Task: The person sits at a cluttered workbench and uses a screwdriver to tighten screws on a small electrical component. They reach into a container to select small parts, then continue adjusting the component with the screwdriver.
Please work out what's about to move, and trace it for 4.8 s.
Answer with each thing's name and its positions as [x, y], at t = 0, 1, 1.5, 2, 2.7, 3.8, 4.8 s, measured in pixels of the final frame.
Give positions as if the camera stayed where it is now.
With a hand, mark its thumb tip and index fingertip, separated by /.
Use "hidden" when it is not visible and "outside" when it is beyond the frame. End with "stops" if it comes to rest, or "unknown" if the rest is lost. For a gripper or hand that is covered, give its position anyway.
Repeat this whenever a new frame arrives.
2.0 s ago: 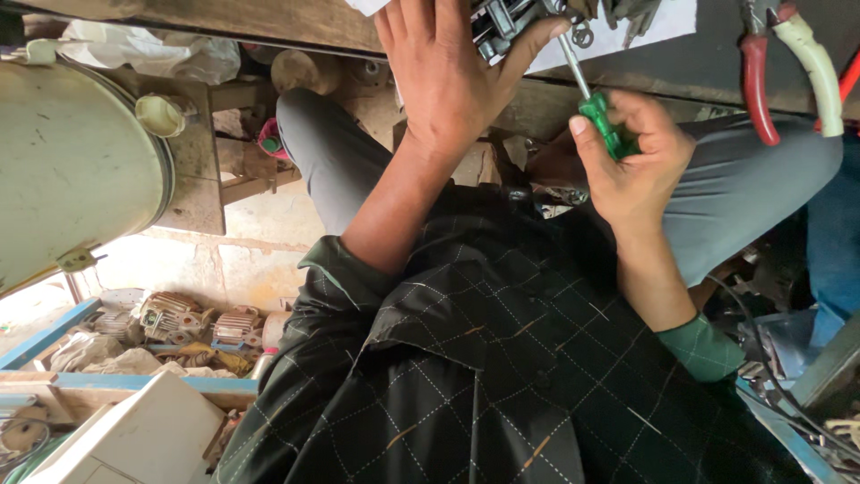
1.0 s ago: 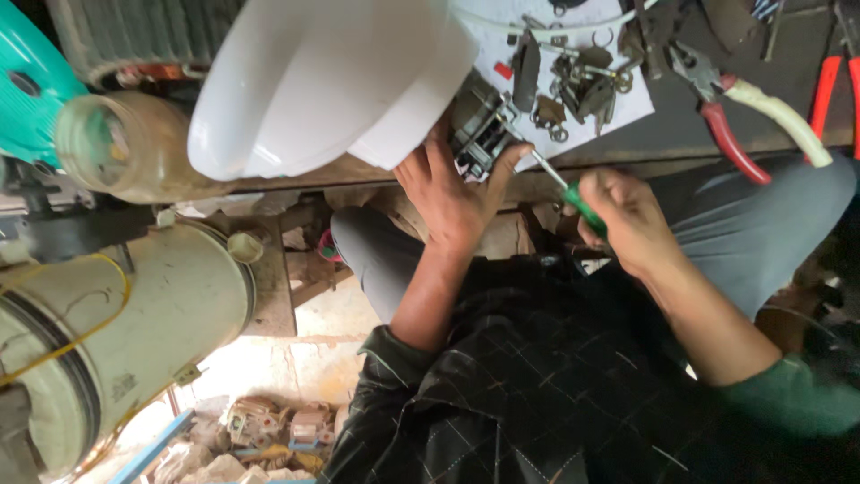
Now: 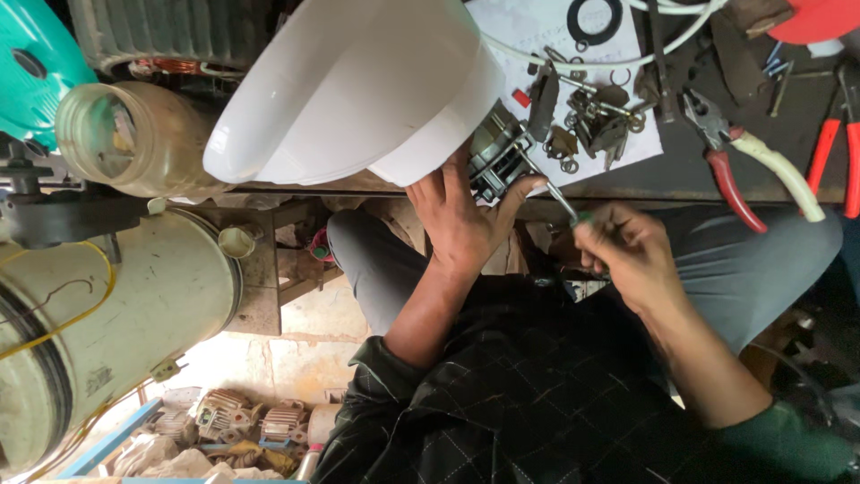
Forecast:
green-handled screwdriver: [574, 215] [601, 188] hidden hidden [583, 205] [582, 206] [600, 195]
electric motor with white plastic housing: [419, 108] [442, 91] [401, 59] [400, 59] [409, 99] stops
left hand: [541, 183]/[458, 129] [533, 149]/[473, 110] [524, 116]/[466, 93] [529, 113]/[473, 92] [517, 151]/[452, 127] [526, 147]/[447, 117] [528, 146]/[452, 121]
right hand: [583, 227]/[585, 237] [613, 199]/[605, 205] unknown

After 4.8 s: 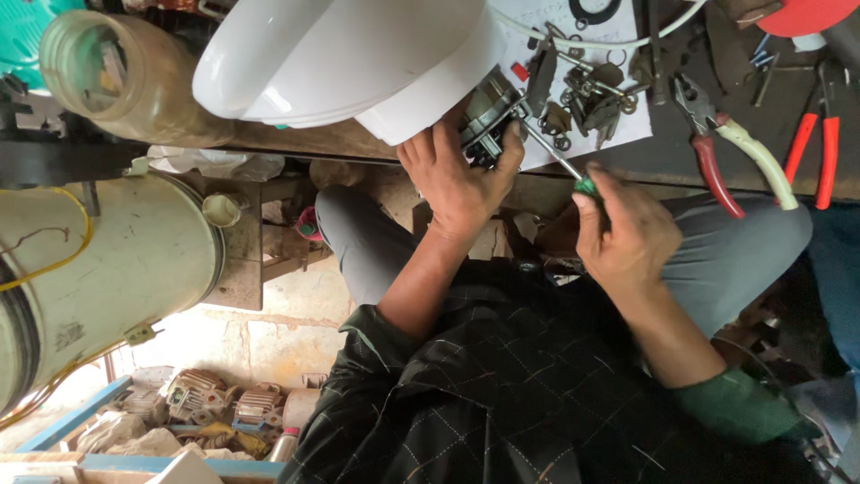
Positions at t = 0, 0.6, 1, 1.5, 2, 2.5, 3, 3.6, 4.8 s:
green-handled screwdriver: [579, 179] [571, 191] [567, 182] [577, 183] [574, 183] [580, 177] [589, 107] [578, 133] [574, 176]
electric motor with white plastic housing: [410, 70] [411, 61] [415, 52] [416, 54] [421, 59] [421, 62] [402, 25] [415, 7] [415, 72]
left hand: [515, 127]/[446, 97] [510, 129]/[448, 95] [517, 124]/[462, 89] [519, 122]/[462, 90] [520, 120]/[464, 90] [522, 125]/[463, 91] [539, 95]/[481, 66] [534, 98]/[470, 59] [517, 122]/[453, 93]
right hand: [585, 196]/[596, 172] [585, 187]/[565, 185] [579, 185]/[568, 164] [596, 184]/[574, 188] [597, 182]/[570, 182] [587, 193]/[593, 177] [577, 105]/[565, 106] [570, 129]/[579, 108] [583, 196]/[582, 171]

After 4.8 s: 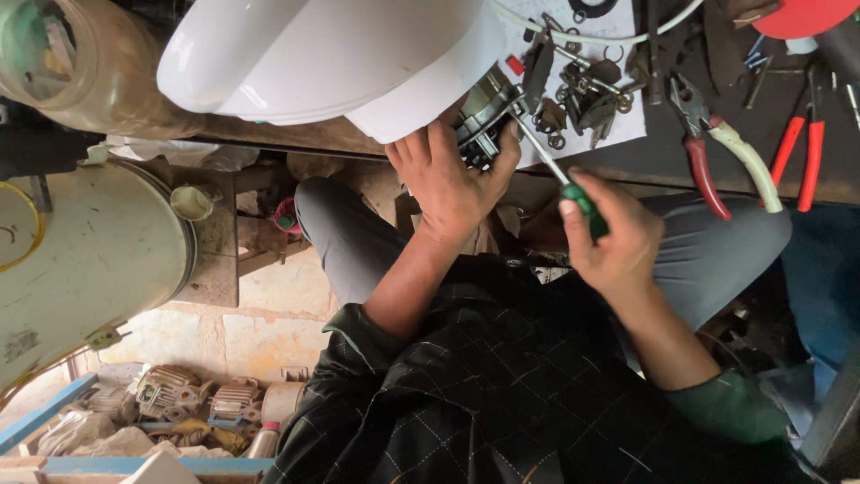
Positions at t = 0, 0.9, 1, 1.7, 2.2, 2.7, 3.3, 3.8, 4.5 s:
green-handled screwdriver: [566, 184] [555, 174] [564, 176] [722, 69] [734, 100] stops
electric motor with white plastic housing: [403, 70] [401, 82] [403, 81] [418, 110] [465, 119] [454, 130] [479, 134] [471, 126] [434, 73]
left hand: [508, 126]/[443, 95] [507, 128]/[443, 92] [510, 130]/[440, 92] [411, 192]/[395, 144] [396, 147]/[412, 109] [456, 171]/[405, 133] [473, 157]/[428, 123] [474, 166]/[425, 119] [473, 160]/[431, 115]
right hand: [572, 203]/[572, 177] [569, 196]/[559, 169] [582, 197]/[572, 171] [668, 100]/[707, 56] [455, 149]/[518, 87] [465, 153]/[504, 70] [489, 150]/[535, 97] [488, 154]/[549, 99] [784, 118]/[800, 129]

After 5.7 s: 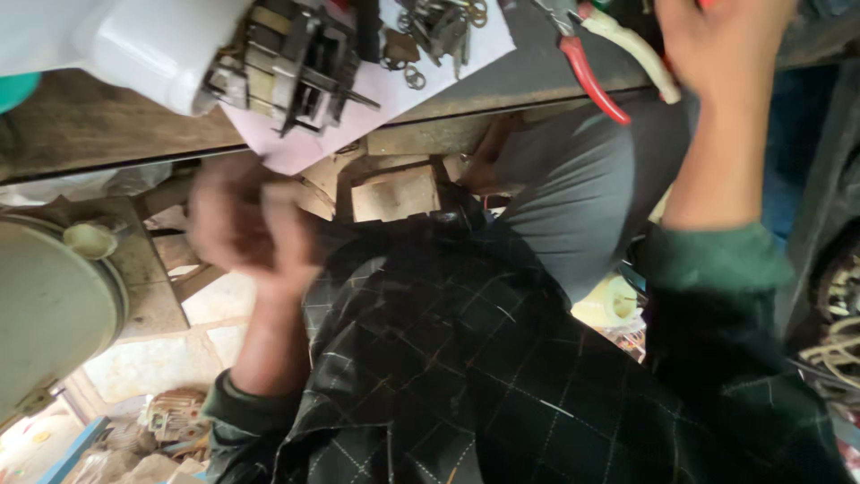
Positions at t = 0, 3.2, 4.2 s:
left hand: [283, 174]/[268, 142] [473, 177]/[472, 179] [347, 175]/[319, 153]
right hand: [663, 2]/outside [641, 46]/[658, 34] [555, 54]/[559, 42]

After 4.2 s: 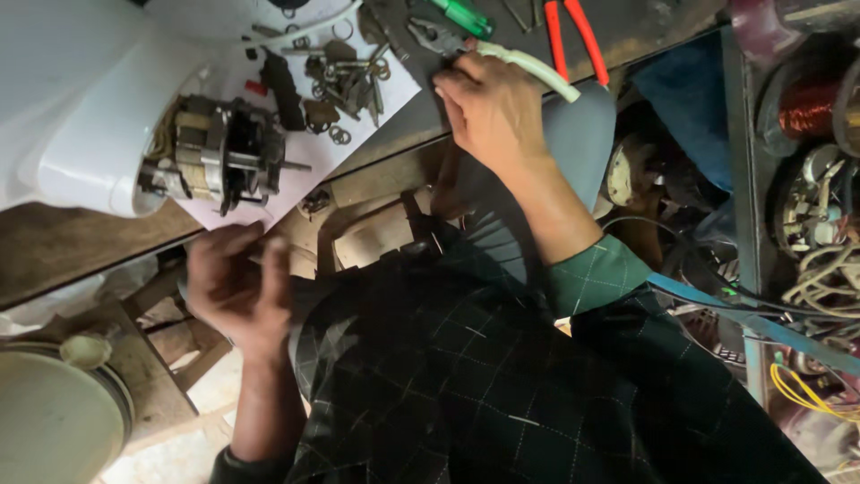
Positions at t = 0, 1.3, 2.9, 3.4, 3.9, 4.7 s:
electric motor with white plastic housing: [107, 134] [107, 134] [107, 134] [107, 134] [107, 134] [137, 166]
left hand: [278, 240]/[249, 227] [230, 204]/[174, 189] [232, 207]/[162, 184] [231, 206]/[160, 188] [219, 220]/[164, 179] [237, 204]/[161, 181]
right hand: [442, 92]/[441, 82] outside unknown

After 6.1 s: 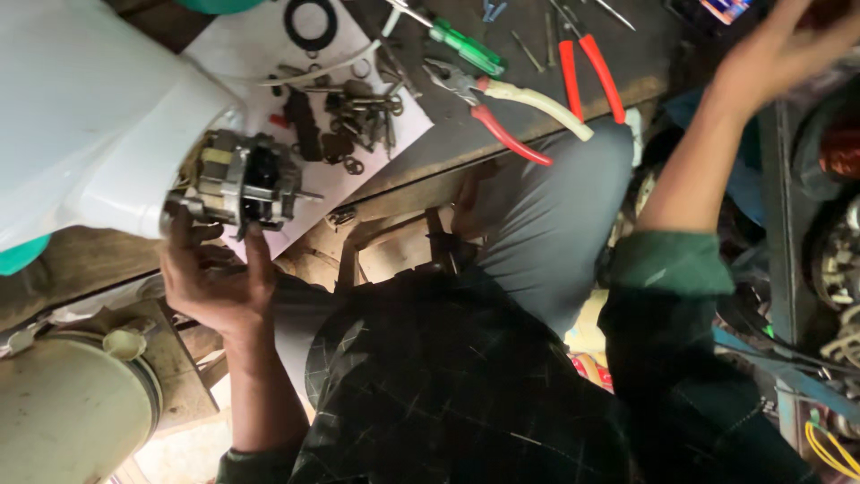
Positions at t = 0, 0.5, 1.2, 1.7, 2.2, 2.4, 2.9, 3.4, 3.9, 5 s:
electric motor with white plastic housing: [141, 151] [141, 151] [141, 151] [141, 151] [141, 151] [141, 151] [141, 151] [141, 151] [141, 151] [233, 195]
left hand: [251, 225]/[185, 210] [251, 228]/[178, 208] [189, 276]/[177, 205] [189, 272]/[180, 206] [196, 264]/[180, 206] [196, 267]/[185, 211] [200, 264]/[186, 211] [218, 256]/[183, 211] [254, 234]/[187, 214] [257, 223]/[186, 205]
right hand: outside [608, 44]/[622, 39] [634, 18]/outside [621, 4]/outside [647, 10]/outside [640, 42]/[660, 17] [635, 50]/[651, 29] [508, 46]/[524, 25] outside [531, 67]/[534, 82]

